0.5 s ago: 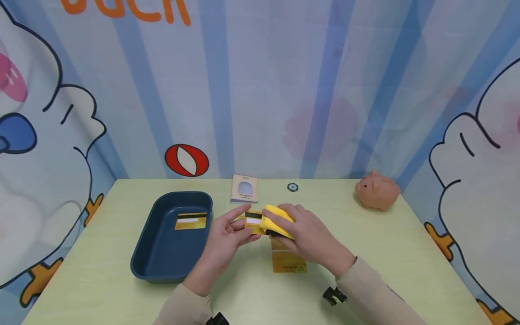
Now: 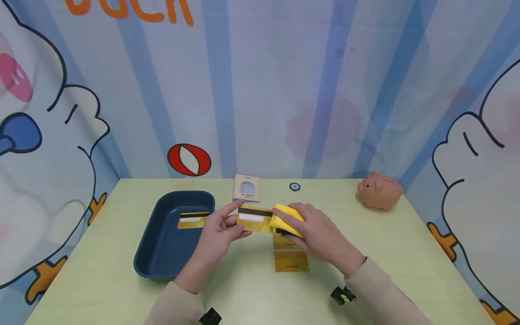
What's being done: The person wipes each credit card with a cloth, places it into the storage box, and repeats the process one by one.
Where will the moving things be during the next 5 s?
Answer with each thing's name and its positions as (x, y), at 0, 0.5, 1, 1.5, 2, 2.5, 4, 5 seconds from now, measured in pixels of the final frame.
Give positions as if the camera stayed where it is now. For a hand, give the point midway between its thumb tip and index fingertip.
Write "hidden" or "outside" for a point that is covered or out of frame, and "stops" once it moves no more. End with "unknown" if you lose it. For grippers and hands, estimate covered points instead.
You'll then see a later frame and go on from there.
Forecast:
yellow and black cleaning tool: (287, 220) (297, 221) (301, 221) (301, 223) (299, 224) hidden (302, 224) (304, 224)
gold credit card: (255, 219) (222, 207) (189, 202) (193, 217) stops
left hand: (245, 208) (214, 197) (184, 194) (189, 208) (191, 213) (191, 215) (201, 212) (257, 212)

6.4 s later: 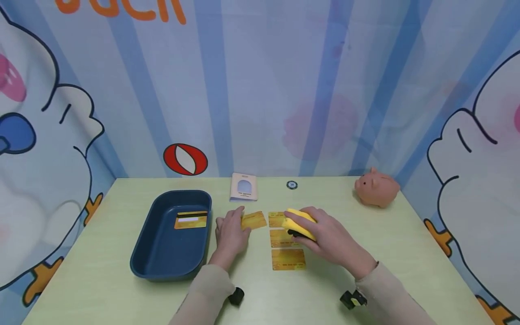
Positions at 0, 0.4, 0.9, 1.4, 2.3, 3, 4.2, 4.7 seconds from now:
yellow and black cleaning tool: (300, 224) (299, 225) (300, 224) (299, 224) (281, 210) (265, 213) (267, 212) (277, 209)
gold credit card: (252, 220) (250, 222) (250, 221) (250, 220) (263, 216) hidden hidden (259, 211)
left hand: (248, 212) (247, 216) (247, 216) (247, 214) (259, 209) (259, 207) (257, 204) (251, 201)
right hand: (285, 223) (284, 223) (285, 222) (284, 222) (269, 211) (252, 214) (262, 215) (271, 210)

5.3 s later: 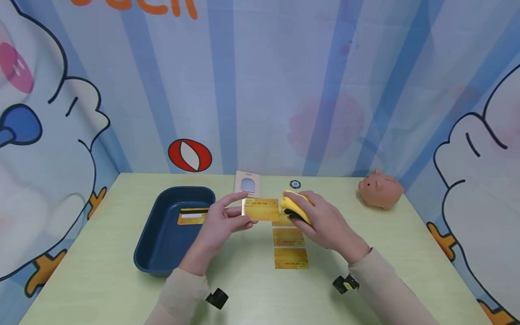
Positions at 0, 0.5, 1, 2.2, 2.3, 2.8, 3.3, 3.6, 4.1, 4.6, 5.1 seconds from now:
yellow and black cleaning tool: (296, 208) (298, 205) (296, 204) (268, 214) (267, 213) (265, 212) (263, 213) (267, 209) (279, 211) (291, 214) (302, 218)
gold credit card: (260, 209) (266, 218) (268, 217) hidden hidden hidden hidden (251, 211) (251, 210) (225, 203) (189, 207)
left hand: (249, 200) (256, 212) (257, 211) (260, 207) (260, 206) (257, 205) (261, 207) (255, 205) (243, 201) (218, 194) (185, 200)
right hand: (284, 204) (286, 203) (283, 202) (259, 213) (259, 213) (257, 212) (256, 214) (261, 211) (270, 211) (279, 215) (288, 217)

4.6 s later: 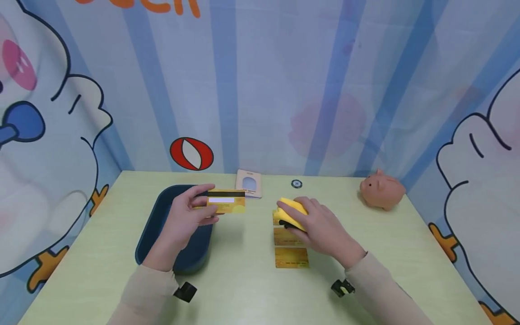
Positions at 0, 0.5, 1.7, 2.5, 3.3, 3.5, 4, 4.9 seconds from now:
yellow and black cleaning tool: (292, 214) (303, 217) (302, 219) (308, 217) (310, 215) (310, 215) (308, 217) (305, 216)
gold credit card: (227, 201) (191, 206) (193, 233) stops
left hand: (219, 193) (187, 198) (191, 220) (233, 216) (280, 246) (281, 248) (278, 254) (273, 252)
right hand: (280, 214) (289, 217) (288, 217) (294, 214) (297, 213) (296, 213) (295, 213) (290, 214)

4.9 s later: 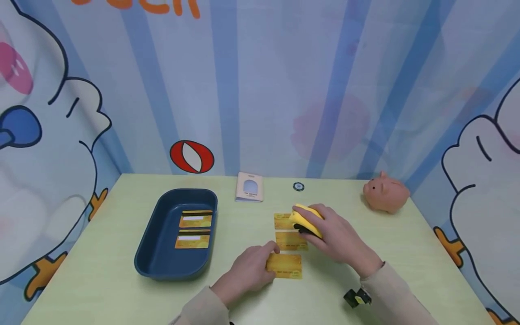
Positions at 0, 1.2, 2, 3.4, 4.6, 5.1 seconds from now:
yellow and black cleaning tool: (307, 220) (285, 215) (269, 223) (304, 215) (303, 215) (298, 216)
gold credit card: (284, 265) (272, 226) hidden (263, 222) (269, 223) (273, 226)
left hand: (275, 257) (266, 217) (267, 216) (254, 211) (262, 224) (262, 218)
right hand: (292, 218) (273, 215) (260, 224) (292, 215) (289, 214) (285, 216)

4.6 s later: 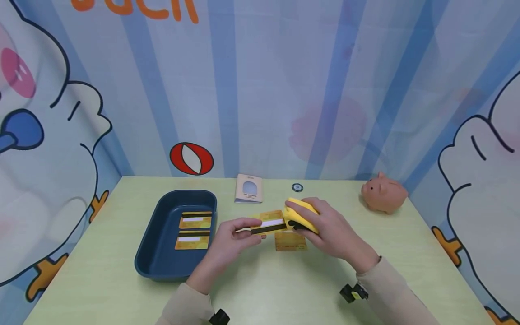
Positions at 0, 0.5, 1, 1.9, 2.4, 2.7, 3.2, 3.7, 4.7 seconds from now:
yellow and black cleaning tool: (301, 215) (296, 216) (279, 222) (268, 223) (268, 224) (269, 224) (281, 221) (291, 221) (300, 221)
gold credit card: (267, 223) (271, 226) (269, 235) hidden hidden hidden (262, 223) (260, 222) (199, 211)
left hand: (261, 224) (260, 218) (264, 219) (263, 220) (263, 219) (263, 216) (252, 212) (248, 212) (192, 203)
right hand: (287, 214) (283, 216) (268, 221) (255, 226) (256, 226) (259, 225) (269, 223) (278, 221) (284, 220)

